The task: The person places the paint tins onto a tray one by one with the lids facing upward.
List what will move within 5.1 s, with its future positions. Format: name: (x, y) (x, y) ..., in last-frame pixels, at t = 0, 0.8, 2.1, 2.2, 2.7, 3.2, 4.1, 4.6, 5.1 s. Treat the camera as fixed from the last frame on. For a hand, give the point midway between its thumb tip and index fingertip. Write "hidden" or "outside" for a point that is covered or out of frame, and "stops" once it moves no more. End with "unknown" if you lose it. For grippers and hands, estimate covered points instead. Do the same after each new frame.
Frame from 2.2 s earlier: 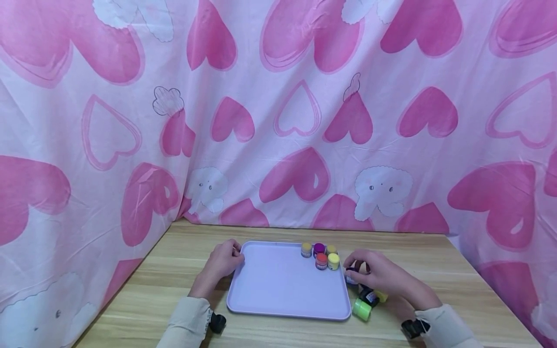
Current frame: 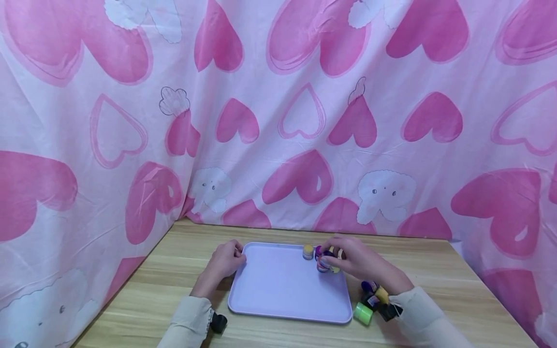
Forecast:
blue paint tin: (325, 260) (312, 255) (311, 259) stops
right hand: (323, 260) (310, 256) (307, 262) (306, 262) (309, 262) (318, 264) (344, 268) (358, 276) (368, 285)

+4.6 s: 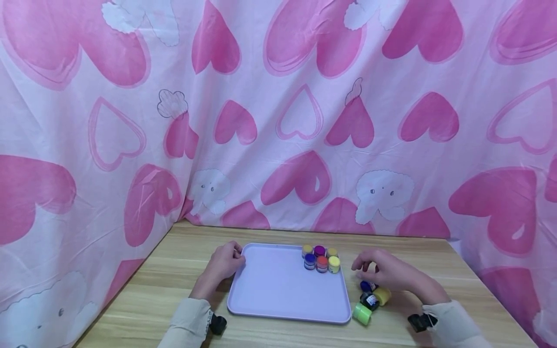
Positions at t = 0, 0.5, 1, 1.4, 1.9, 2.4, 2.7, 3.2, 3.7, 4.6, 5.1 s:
blue paint tin: (366, 287) (368, 284) (366, 281) (366, 280) (364, 274) (354, 272) (346, 274) (337, 274) stops
right hand: (357, 276) (366, 285) (367, 284) (366, 284) (364, 279) (354, 276) (345, 278) (338, 278) stops

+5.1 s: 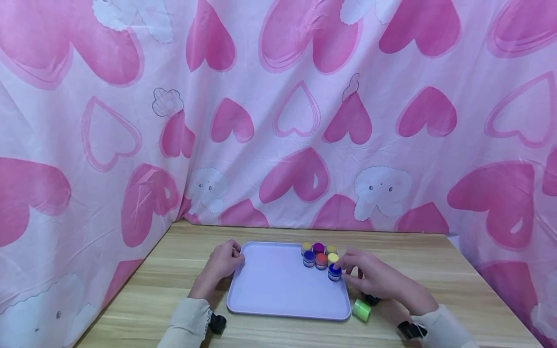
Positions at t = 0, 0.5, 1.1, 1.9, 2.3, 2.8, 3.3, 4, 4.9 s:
light green paint tin: (361, 309) (361, 309) (361, 309) (357, 302) (351, 288) (337, 284) (328, 278) (324, 278) (320, 272)
right hand: (339, 277) (349, 299) (349, 308) (347, 297) (341, 284) (328, 283) (321, 278) (324, 281) (320, 275)

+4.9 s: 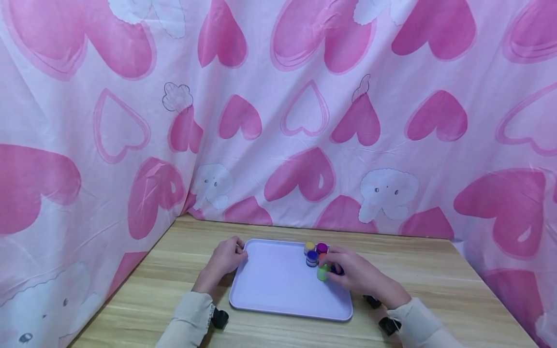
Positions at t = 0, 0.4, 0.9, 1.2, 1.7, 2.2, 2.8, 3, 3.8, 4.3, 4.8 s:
black paint tin: (372, 301) (372, 301) (372, 301) (372, 301) (372, 301) (372, 301) (374, 296) (373, 295) (364, 282) (354, 276) (343, 274)
right hand: (324, 275) (322, 273) (325, 271) (335, 271) (347, 277) (357, 288) (364, 297) (363, 297) (357, 282) (345, 275) (336, 274)

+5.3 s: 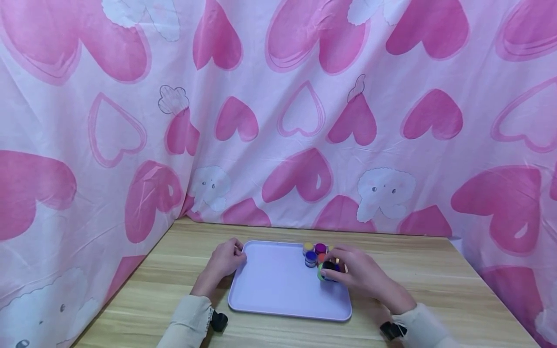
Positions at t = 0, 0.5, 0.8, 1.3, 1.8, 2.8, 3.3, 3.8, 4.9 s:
black paint tin: (330, 272) (317, 270) (314, 273) (312, 276) (311, 271) stops
right hand: (323, 271) (313, 272) (309, 275) (310, 277) (311, 272) (323, 268) (344, 273) (361, 283) (382, 296)

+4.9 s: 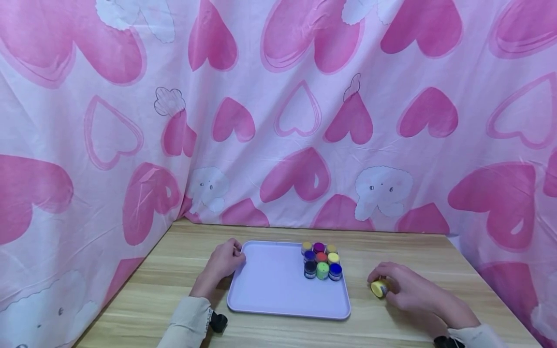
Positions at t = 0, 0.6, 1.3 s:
yellow paint tin: (379, 288) (375, 284) (353, 278)
right hand: (380, 294) (376, 290) (353, 282)

